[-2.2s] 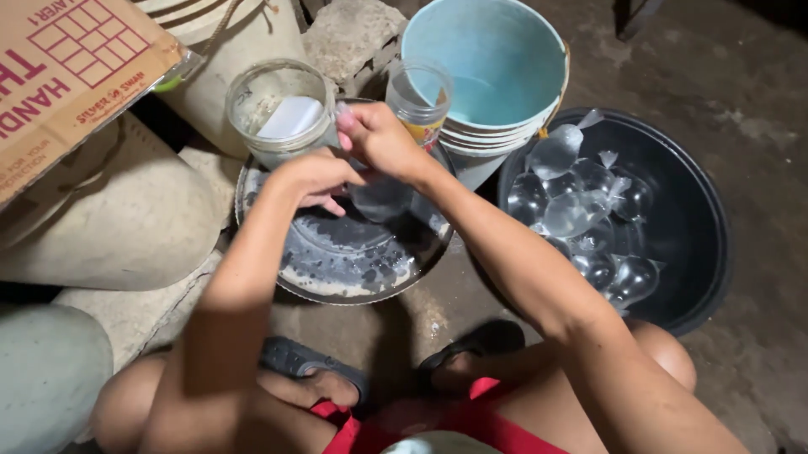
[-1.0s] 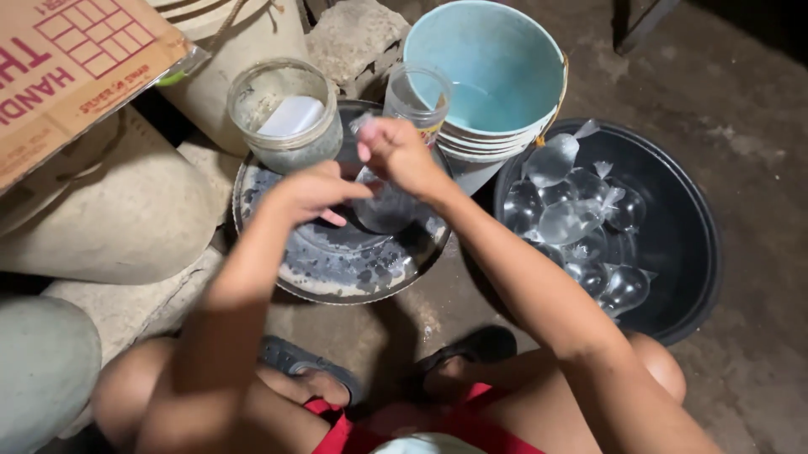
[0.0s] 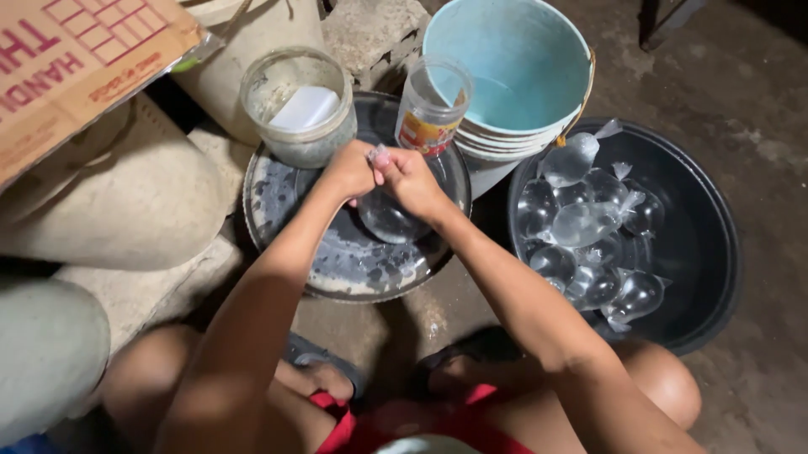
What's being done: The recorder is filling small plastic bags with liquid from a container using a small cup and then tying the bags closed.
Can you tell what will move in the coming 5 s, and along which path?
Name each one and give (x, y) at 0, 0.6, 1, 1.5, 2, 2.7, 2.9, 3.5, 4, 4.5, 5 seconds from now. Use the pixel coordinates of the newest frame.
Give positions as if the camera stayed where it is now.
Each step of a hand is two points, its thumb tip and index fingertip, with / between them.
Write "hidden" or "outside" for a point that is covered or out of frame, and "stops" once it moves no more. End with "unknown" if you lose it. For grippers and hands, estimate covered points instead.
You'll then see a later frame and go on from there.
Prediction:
clear plastic bag of water: (390, 214) (393, 187) (381, 160) (368, 168) (368, 167) (372, 149) (364, 149) (380, 152) (398, 142) (396, 143) (380, 146)
clear plastic cup with red and yellow label: (432, 107) (432, 107) (432, 107) (432, 107) (432, 107) (463, 70) (498, 54) (509, 101) (488, 101) (470, 84) (474, 56)
left hand: (380, 175)/(381, 176) (394, 66)/(424, 74) (363, 31)/(378, 43) (354, 76)/(347, 80) (350, 68)/(369, 74) (385, 69)/(384, 61) (387, 69)/(384, 61) (402, 83)/(399, 72) (419, 82)/(416, 67) (416, 85)/(418, 64) (381, 93)/(380, 66)
right hand: (374, 155)/(380, 180) (394, 83)/(381, 112) (411, 48)/(395, 89) (367, 73)/(364, 81) (408, 88)/(392, 77) (447, 75)/(493, 10) (467, 59)/outside (473, 133)/(470, 88) (479, 149)/(457, 120) (464, 105)/(476, 60) (452, 71)/outside

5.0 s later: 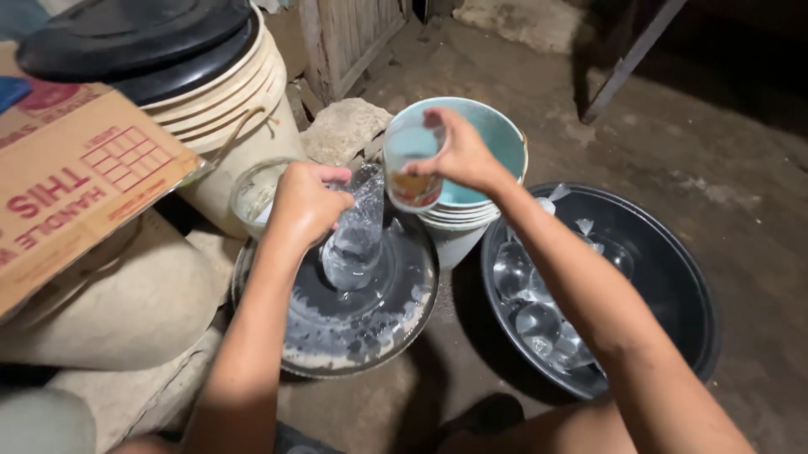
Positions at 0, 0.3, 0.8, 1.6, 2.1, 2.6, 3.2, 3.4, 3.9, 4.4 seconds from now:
clear plastic cup with red and yellow label: (414, 164) (398, 204) (390, 229) (405, 207) (404, 170) (394, 160) (386, 160) stops
left hand: (349, 199)/(348, 178) (338, 205)/(337, 180) (335, 204)/(333, 179) (348, 203)/(346, 175) (341, 187)/(338, 167) (349, 182)/(343, 160) (355, 182)/(360, 167) (357, 181)/(361, 164) stops
right hand: (407, 171)/(429, 111) (388, 213)/(410, 153) (359, 219)/(348, 177) (385, 220)/(426, 173) (400, 202)/(430, 123) (407, 197)/(403, 101) (416, 190)/(390, 99) (416, 183)/(392, 97) (422, 175)/(389, 92) (422, 166)/(383, 91)

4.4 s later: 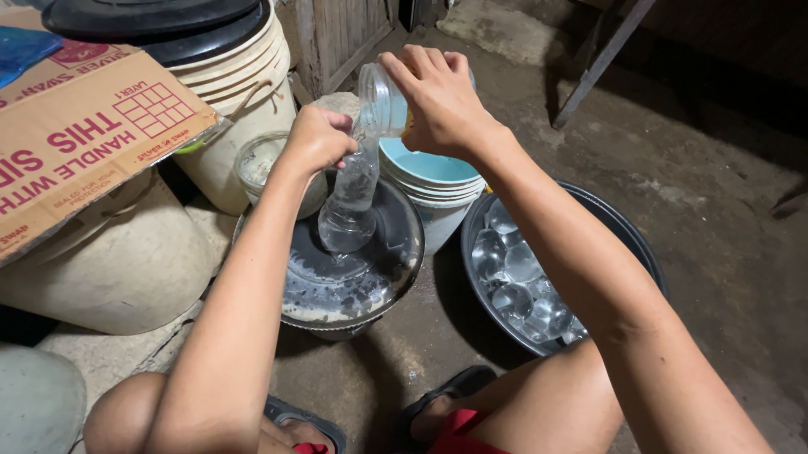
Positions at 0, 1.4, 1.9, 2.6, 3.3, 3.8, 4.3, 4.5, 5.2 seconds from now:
clear plastic bag of water: (350, 202) (342, 203) (339, 202) (340, 201) (345, 213) (341, 212) (365, 215) (364, 206) (363, 225)
clear plastic cup with red and yellow label: (386, 101) (394, 167) (391, 166) (406, 161) stops
left hand: (355, 145)/(356, 129) (333, 146)/(335, 130) (321, 144)/(327, 120) (333, 148)/(331, 135) (353, 144)/(351, 139) (341, 140)/(343, 139) (356, 169)/(324, 149) (373, 203)/(346, 147) (344, 237)/(348, 185)
right hand: (415, 129)/(384, 56) (381, 180)/(411, 137) (376, 158)/(394, 116) (355, 127)/(363, 131) (342, 197)/(320, 163) (341, 147)/(344, 169) (326, 118)/(323, 129) (333, 113)/(334, 125) (314, 130)/(327, 144)

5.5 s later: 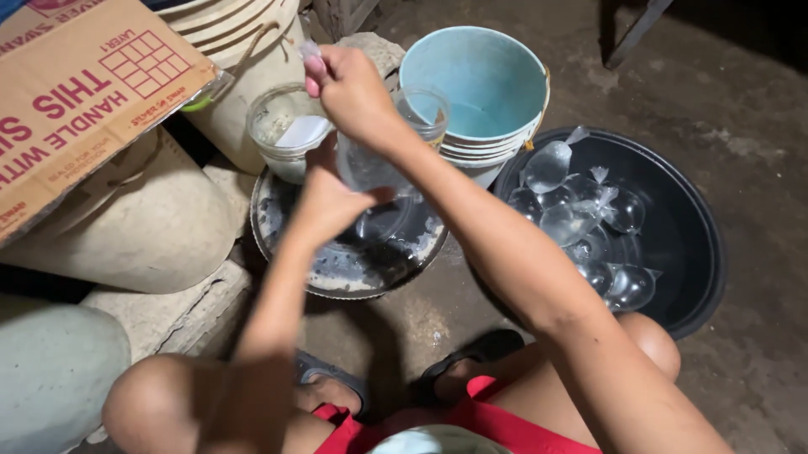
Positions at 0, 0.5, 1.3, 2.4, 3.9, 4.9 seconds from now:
clear plastic bag of water: (372, 170) (383, 179) (375, 182) (379, 208) (381, 207) (346, 202)
left hand: (394, 191)/(358, 122) (363, 200)/(357, 159) (354, 198)/(360, 153) (348, 196)/(382, 164) (368, 193)/(362, 185) (393, 194)/(392, 190)
right hand: (315, 65)/(314, 82) (314, 71)/(324, 98) (315, 67)/(326, 95) (340, 83)/(348, 100) (396, 151)/(396, 141) (358, 178)/(345, 187)

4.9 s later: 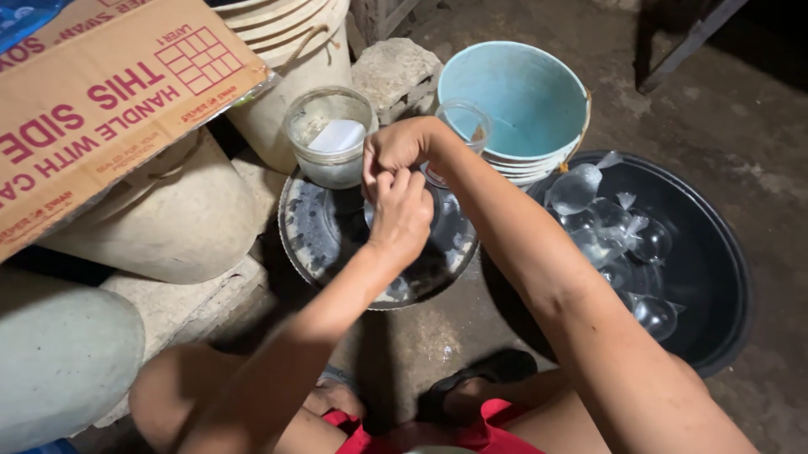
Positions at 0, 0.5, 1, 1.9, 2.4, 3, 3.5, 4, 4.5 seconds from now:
clear plastic bag of water: (375, 211) (394, 204) (381, 213) (412, 213) (415, 212) (420, 212) (405, 218) stops
left hand: (424, 206)/(423, 202) (403, 149)/(396, 151) (413, 139)/(395, 139) (405, 174)/(404, 162) (407, 174)/(407, 165) (402, 177)/(410, 163) (402, 171)/(397, 150) (396, 171)/(389, 157) (398, 171)/(393, 163)
right hand: (388, 188)/(375, 196) (403, 153)/(399, 148) (378, 187)/(386, 173) (414, 157)/(416, 154) (417, 160)/(414, 155) (411, 167)/(429, 154) (408, 173)/(435, 158) stops

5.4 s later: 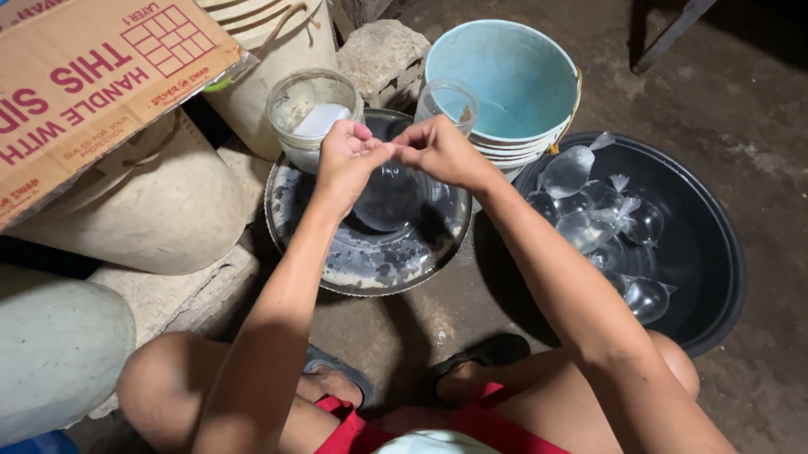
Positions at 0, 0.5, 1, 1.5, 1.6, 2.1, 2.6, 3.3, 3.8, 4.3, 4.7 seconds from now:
clear plastic bag of water: (388, 198) (389, 200) (390, 201) (398, 205) (400, 205) (386, 185) (520, 173) (599, 171) (597, 171) (603, 163) (602, 166)
left hand: (388, 148)/(368, 134) (381, 151)/(363, 139) (391, 151)/(385, 142) (388, 158)/(378, 162) (387, 163)/(378, 166) (403, 186)/(359, 143) (534, 186)/(494, 124) (581, 210)/(560, 173) (570, 206)/(562, 167) (560, 171)/(568, 130) (482, 116)/(475, 94)
right hand: (391, 152)/(393, 158) (391, 154)/(388, 150) (395, 150)/(389, 145) (387, 131)/(387, 144) (388, 124)/(387, 137) (385, 113)/(386, 126) (516, 82)/(517, 99) (624, 128)/(623, 134) (577, 164)/(576, 165) (564, 153)/(566, 149) (521, 107)/(524, 99)

